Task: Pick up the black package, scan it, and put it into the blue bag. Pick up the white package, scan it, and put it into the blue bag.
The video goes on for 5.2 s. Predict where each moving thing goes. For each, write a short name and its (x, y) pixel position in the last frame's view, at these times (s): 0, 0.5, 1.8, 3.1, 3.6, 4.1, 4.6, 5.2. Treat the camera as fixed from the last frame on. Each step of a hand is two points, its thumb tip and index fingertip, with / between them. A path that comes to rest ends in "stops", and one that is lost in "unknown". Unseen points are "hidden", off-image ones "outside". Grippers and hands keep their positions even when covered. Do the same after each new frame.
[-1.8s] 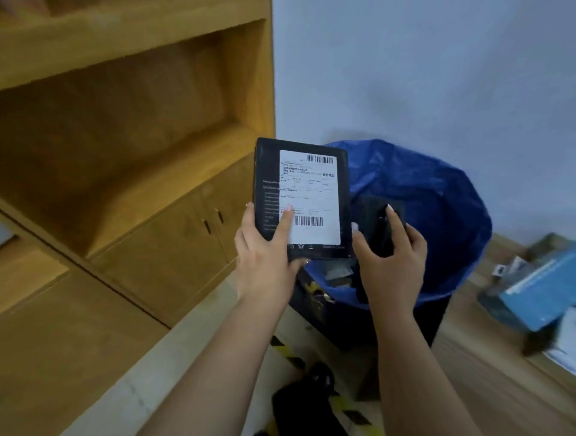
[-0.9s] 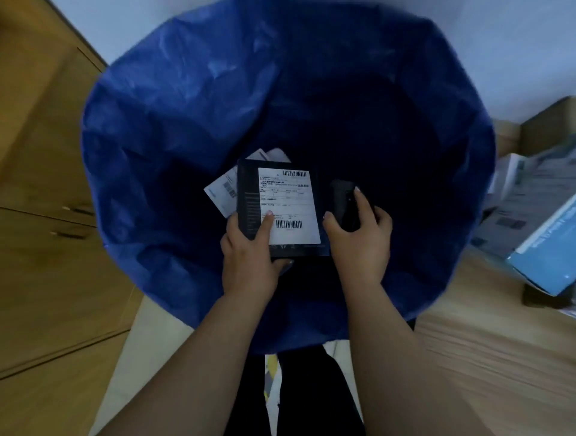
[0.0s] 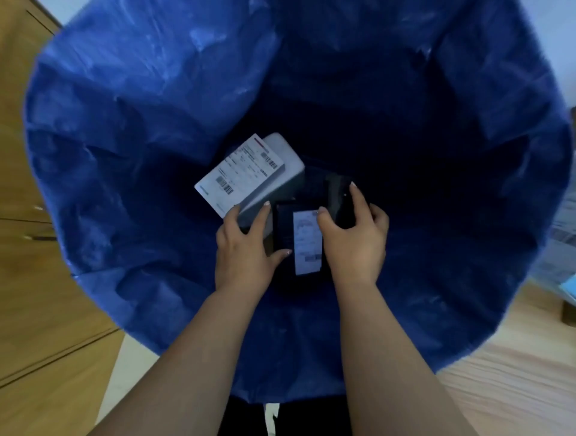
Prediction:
black handheld scanner: (342, 209) (365, 209) hidden outside outside outside outside outside
left hand: (287, 247)/(264, 199) (278, 212)/(262, 141) unknown
right hand: (324, 205)/(355, 180) (334, 189)/(406, 152) unknown

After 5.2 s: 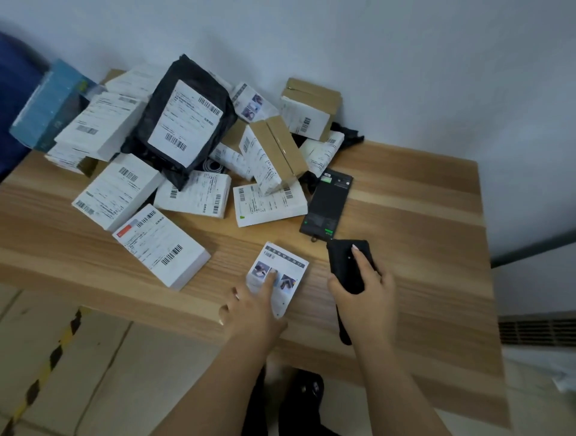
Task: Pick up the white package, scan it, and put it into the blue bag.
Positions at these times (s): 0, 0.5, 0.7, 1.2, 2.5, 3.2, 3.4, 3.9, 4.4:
black handheld scanner: (349, 280) (326, 275) (316, 269) (325, 273) (239, 161) outside hidden hidden outside
white box with product pictures and label: (275, 279) (258, 254) (242, 244) (267, 256) (159, 117) outside outside hidden outside
left hand: (288, 313)/(273, 265) (239, 287)/(255, 246) (242, 268)/(228, 236) (246, 268)/(244, 228) (146, 193)/(107, 68) outside unknown
right hand: (333, 274)/(356, 243) (310, 267)/(335, 236) (297, 264)/(323, 232) (308, 265)/(333, 235) (240, 196)/(214, 119) outside unknown

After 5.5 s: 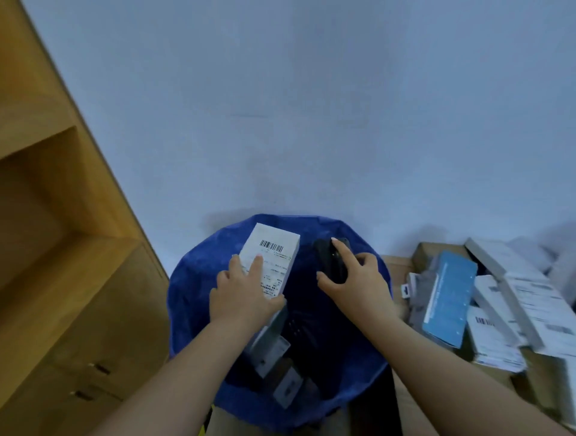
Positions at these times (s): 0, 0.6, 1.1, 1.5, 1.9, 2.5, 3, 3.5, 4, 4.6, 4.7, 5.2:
black handheld scanner: (334, 267) (323, 310) (320, 341) (318, 337) (326, 307) (370, 299) outside hidden hidden outside outside outside
white box with product pictures and label: (267, 263) (290, 303) (292, 331) (272, 351) (272, 351) (272, 351) hidden hidden hidden hidden hidden hidden
left hand: (285, 293)/(257, 251) (294, 325)/(290, 291) (294, 348)/(294, 317) (297, 332)/(295, 308) (289, 296)/(283, 274) (317, 267)/(317, 231) outside unknown
right hand: (319, 272)/(336, 236) (312, 305)/(337, 293) (313, 335)/(338, 330) (308, 333)/(333, 324) (312, 302)/(335, 287) (345, 294)/(387, 269) outside unknown

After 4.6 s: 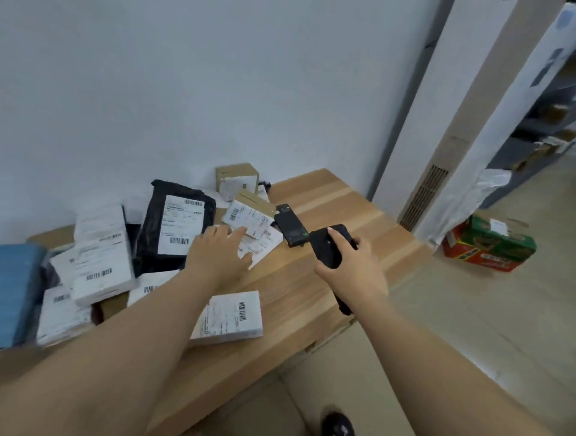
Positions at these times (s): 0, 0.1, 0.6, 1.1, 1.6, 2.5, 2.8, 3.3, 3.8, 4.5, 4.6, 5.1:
black handheld scanner: (333, 257) (319, 247) (274, 249) (272, 276) (286, 274) (290, 238) (279, 210) (266, 198) (278, 185) (285, 245) (269, 264) outside
white box with red-marked label: (220, 317) (220, 317) (220, 317) (229, 315) (246, 302) (239, 250) (202, 210) (166, 197) (182, 196) (174, 290) (154, 317) hidden
left hand: (251, 249)/(245, 223) (241, 251)/(234, 227) (225, 312)/(205, 284) (225, 347)/(212, 290) (257, 317)/(226, 286) (247, 276)/(216, 236) (204, 244)/(177, 190) (177, 235)/(136, 173) (209, 222)/(149, 183) (221, 297)/(137, 313) (205, 326)/(107, 350) unknown
right hand: (318, 259)/(331, 226) (305, 253)/(313, 219) (265, 254)/(261, 228) (263, 282)/(259, 257) (278, 280)/(274, 256) (282, 242)/(279, 218) (273, 216)/(261, 189) (268, 204)/(242, 180) (272, 192)/(252, 158) (270, 244)/(268, 206) (254, 264)/(252, 220) outside

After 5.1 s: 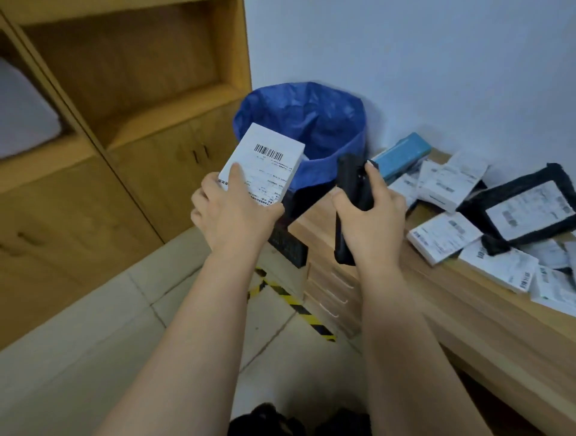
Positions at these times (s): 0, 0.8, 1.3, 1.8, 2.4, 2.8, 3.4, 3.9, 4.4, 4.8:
black handheld scanner: (353, 200) (213, 105) (191, 82) (250, 83) (310, 123) (306, 157) (301, 164) (299, 155) (296, 117) (299, 113)
white box with red-marked label: (261, 169) (153, 95) (145, 61) (226, 62) (294, 119) (297, 157) (296, 168) (295, 168) (289, 188) (289, 188)
left hand: (277, 201)/(234, 161) (172, 117)/(130, 96) (161, 81)/(130, 58) (229, 76)/(215, 54) (288, 119)/(284, 104) (292, 152)/(290, 139) (289, 162)/(288, 148) (288, 154)/(290, 145) (299, 111)/(307, 101) (307, 100)/(322, 96)
right hand: (341, 184)/(373, 156) (199, 99)/(214, 77) (180, 74)/(197, 60) (245, 75)/(265, 67) (307, 115)/(324, 117) (304, 151)/(319, 156) (301, 158)/(315, 164) (299, 148)/(313, 154) (297, 109)/(313, 113) (302, 103)/(320, 107)

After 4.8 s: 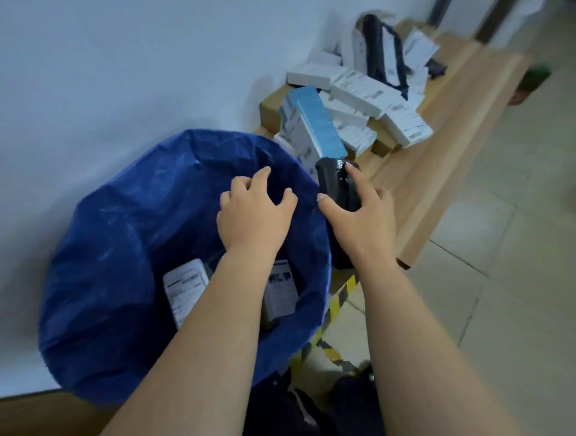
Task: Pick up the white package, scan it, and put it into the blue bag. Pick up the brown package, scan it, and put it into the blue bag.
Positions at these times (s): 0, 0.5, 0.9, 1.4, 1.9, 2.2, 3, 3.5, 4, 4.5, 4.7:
black handheld scanner: (339, 201) outside outside outside outside outside outside (447, 10) (452, 8) (483, 22) (493, 27)
small brown taped box with white label: (419, 48) (419, 48) (419, 48) (419, 48) (419, 48) (419, 48) (417, 38) (392, 68) (397, 73) (430, 99) (432, 99)
left hand: (288, 185)/(264, 162) (535, 154)/(503, 125) outside outside outside outside/(553, 5) outside (423, 26)/(399, 20) (433, 40)/(418, 22) (475, 66)/(461, 51) (481, 72)/(471, 46)
right hand: (323, 191)/(349, 158) (575, 176)/outside outside outside outside outside outside (445, 7)/outside (451, 5)/outside (484, 20)/(467, 11) (491, 24)/(476, 14)

